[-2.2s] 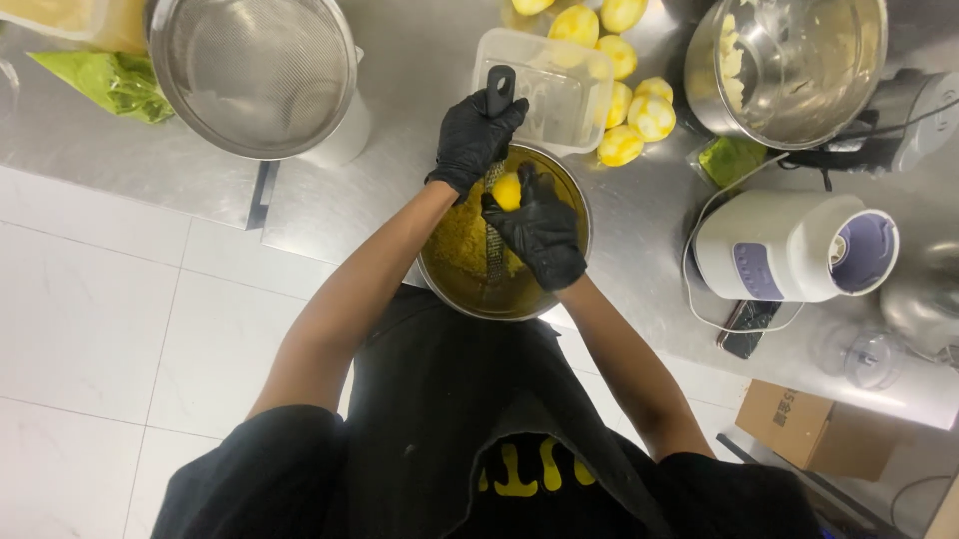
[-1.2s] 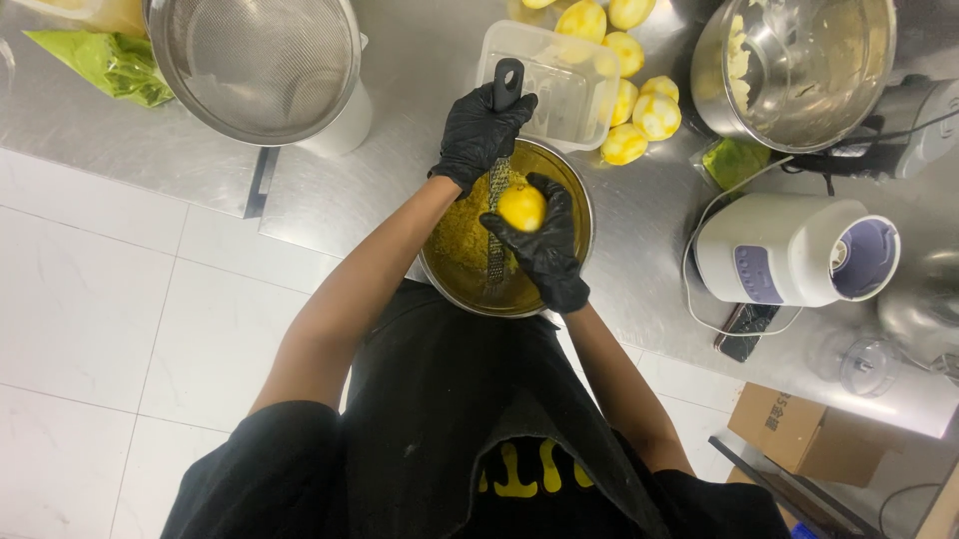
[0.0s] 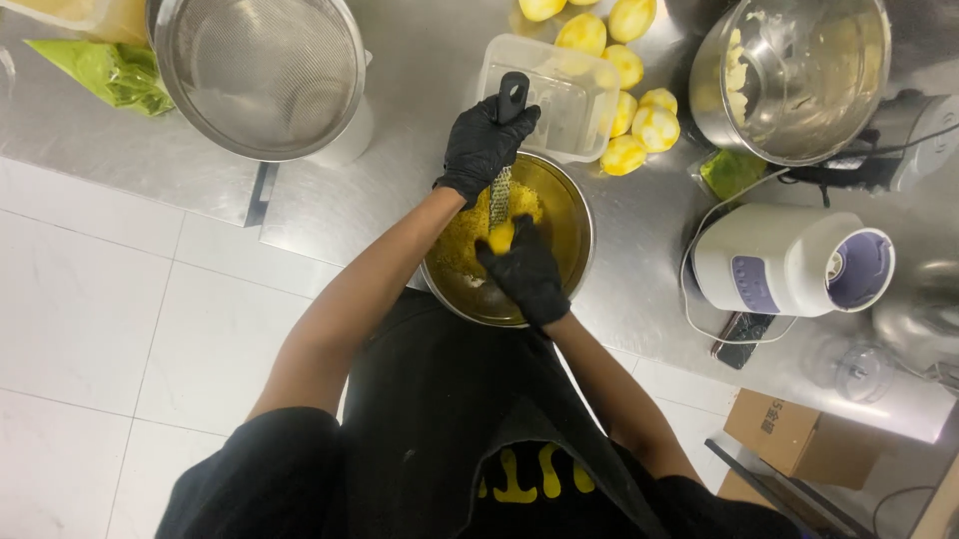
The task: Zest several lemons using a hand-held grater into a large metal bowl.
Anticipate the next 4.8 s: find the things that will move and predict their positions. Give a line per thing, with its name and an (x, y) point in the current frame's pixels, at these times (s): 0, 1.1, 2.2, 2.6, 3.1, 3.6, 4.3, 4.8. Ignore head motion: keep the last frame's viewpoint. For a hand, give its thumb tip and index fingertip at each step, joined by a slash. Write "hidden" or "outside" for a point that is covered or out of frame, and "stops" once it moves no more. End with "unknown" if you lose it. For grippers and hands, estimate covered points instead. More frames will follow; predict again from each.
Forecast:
yellow lemon: (503, 238) (507, 222) (547, 239) (550, 249) (526, 219) (503, 187) (505, 251) (498, 225)
right hand: (479, 247)/(520, 219) (479, 235)/(518, 209) (520, 269)/(567, 212) (535, 291)/(553, 215) (543, 218)/(538, 186) (481, 201)/(519, 150) (483, 267)/(519, 222) (471, 239)/(522, 196)

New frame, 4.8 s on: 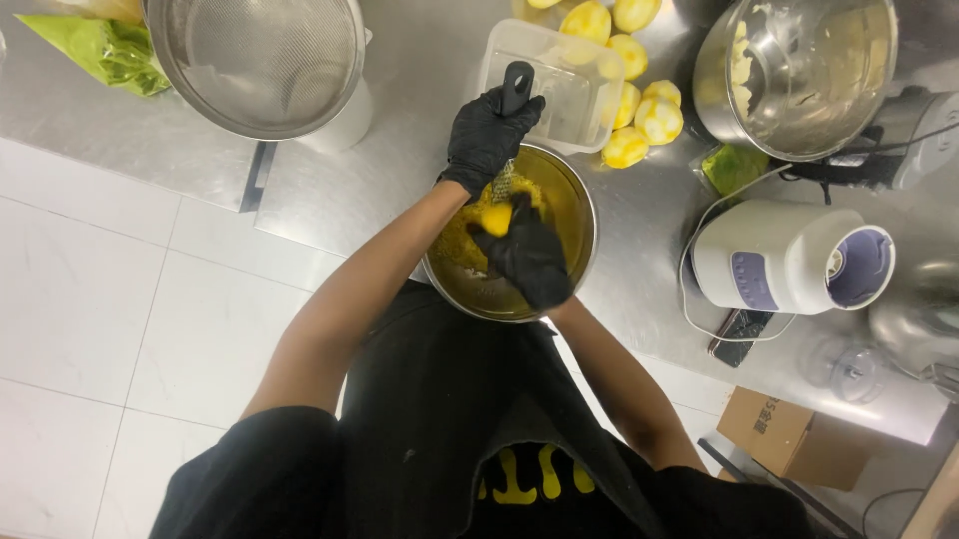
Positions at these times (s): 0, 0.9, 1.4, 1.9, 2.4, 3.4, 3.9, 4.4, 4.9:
yellow lemon: (498, 219) (517, 205) (509, 231) (502, 227) (543, 247) (503, 217) (505, 250) (512, 200) (509, 231)
right hand: (470, 232)/(522, 189) (494, 217)/(512, 197) (486, 244)/(504, 232) (478, 245)/(514, 218) (551, 263)/(533, 226) (483, 228)/(521, 183) (476, 257)/(517, 212) (485, 219)/(528, 180) (485, 241)/(529, 198)

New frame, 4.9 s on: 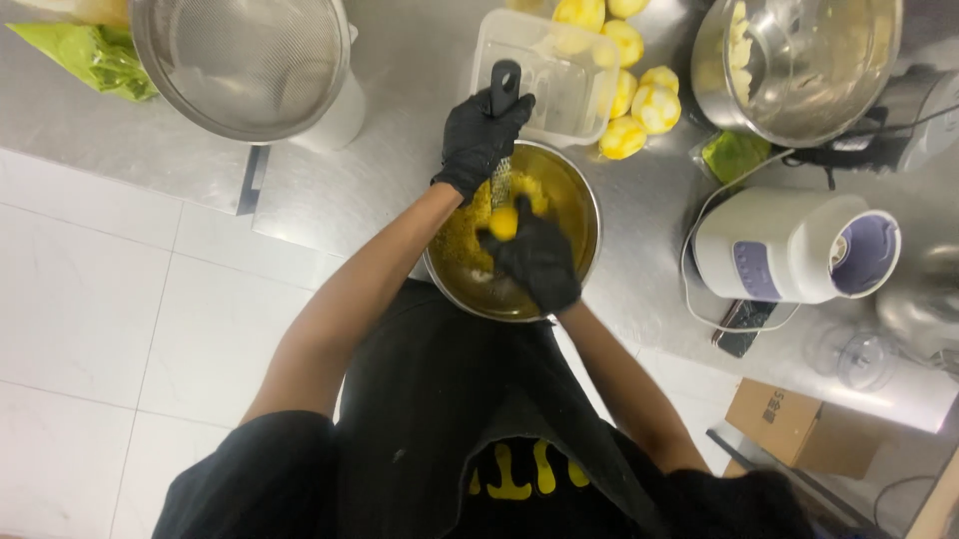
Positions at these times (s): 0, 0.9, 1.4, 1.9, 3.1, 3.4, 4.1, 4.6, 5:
yellow lemon: (505, 223) (509, 225) (511, 174) (563, 240) (498, 242) (508, 174) (508, 179) (512, 201) (514, 206)
right hand: (482, 234)/(525, 189) (485, 248)/(511, 220) (483, 214)/(510, 173) (589, 221)/(548, 213) (469, 236)/(502, 198) (483, 195)/(517, 160) (484, 193)/(513, 159) (487, 211)/(521, 183) (489, 210)/(526, 181)

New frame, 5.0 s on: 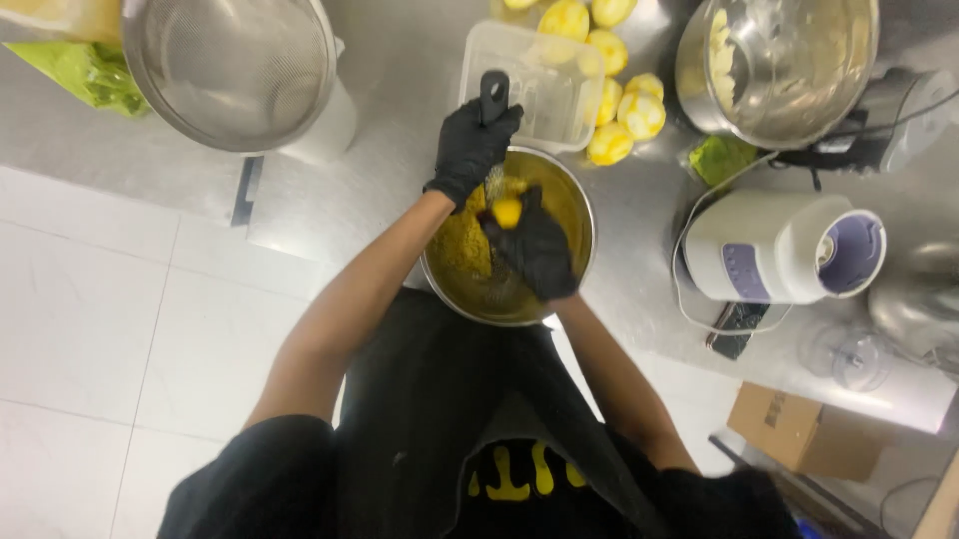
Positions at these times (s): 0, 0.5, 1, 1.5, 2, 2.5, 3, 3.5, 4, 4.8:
yellow lemon: (508, 213) (533, 242) (570, 248) (502, 201) (498, 198) (506, 240) (506, 232) (511, 179) (500, 255) (500, 257)
right hand: (484, 217)/(519, 188) (554, 246)/(527, 200) (596, 253)/(550, 198) (480, 208)/(506, 165) (473, 214)/(513, 176) (484, 245)/(522, 210) (484, 240)/(519, 203) (485, 194)/(525, 158) (479, 263)/(512, 224) (480, 265)/(511, 225)

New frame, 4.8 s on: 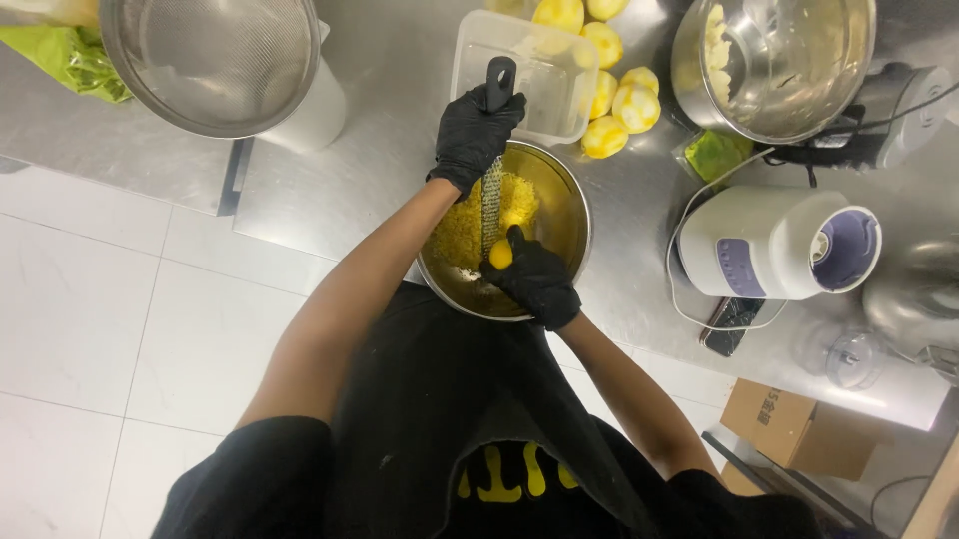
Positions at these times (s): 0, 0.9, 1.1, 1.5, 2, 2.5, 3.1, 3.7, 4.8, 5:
yellow lemon: (502, 255) (547, 240) (551, 224) (518, 185) (507, 212) (503, 187) (494, 249) (501, 229) (503, 213) (500, 241)
left hand: (520, 104)/(515, 106) (521, 101)/(514, 110) (520, 102)/(515, 109) (521, 107)/(515, 111) (525, 106)/(520, 109) (530, 115)/(524, 118) (527, 114)/(520, 115) (529, 114)/(518, 106) (528, 114)/(523, 113) (528, 123)/(523, 123)
right hand: (481, 262)/(513, 222) (589, 232)/(525, 194) (587, 210)/(541, 188) (490, 195)/(531, 156) (481, 224)/(516, 182) (477, 213)/(520, 170) (476, 255)/(507, 216) (484, 234)/(516, 201) (475, 261)/(515, 221) (469, 276)/(501, 256)

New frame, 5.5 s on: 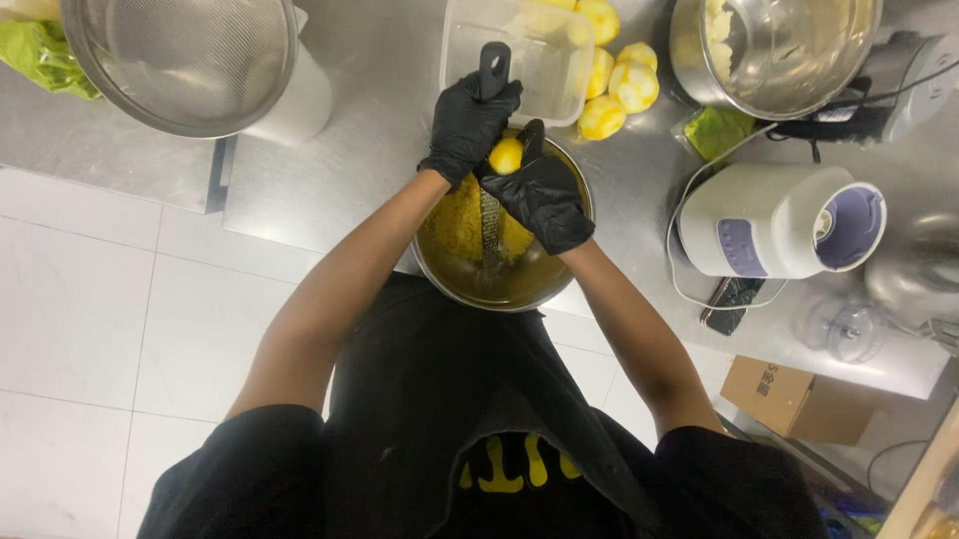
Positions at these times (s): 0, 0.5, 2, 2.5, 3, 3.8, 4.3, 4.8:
yellow lemon: (506, 156) (490, 228) (491, 219) (493, 237) (504, 194) (508, 169) (500, 196) (543, 225)
right hand: (478, 216)/(512, 184) (471, 234)/(510, 188) (471, 214)/(503, 179) (475, 242)/(498, 210) (475, 208)/(512, 165) (478, 195)/(518, 158) (479, 209)/(514, 175) (565, 226)/(536, 177)

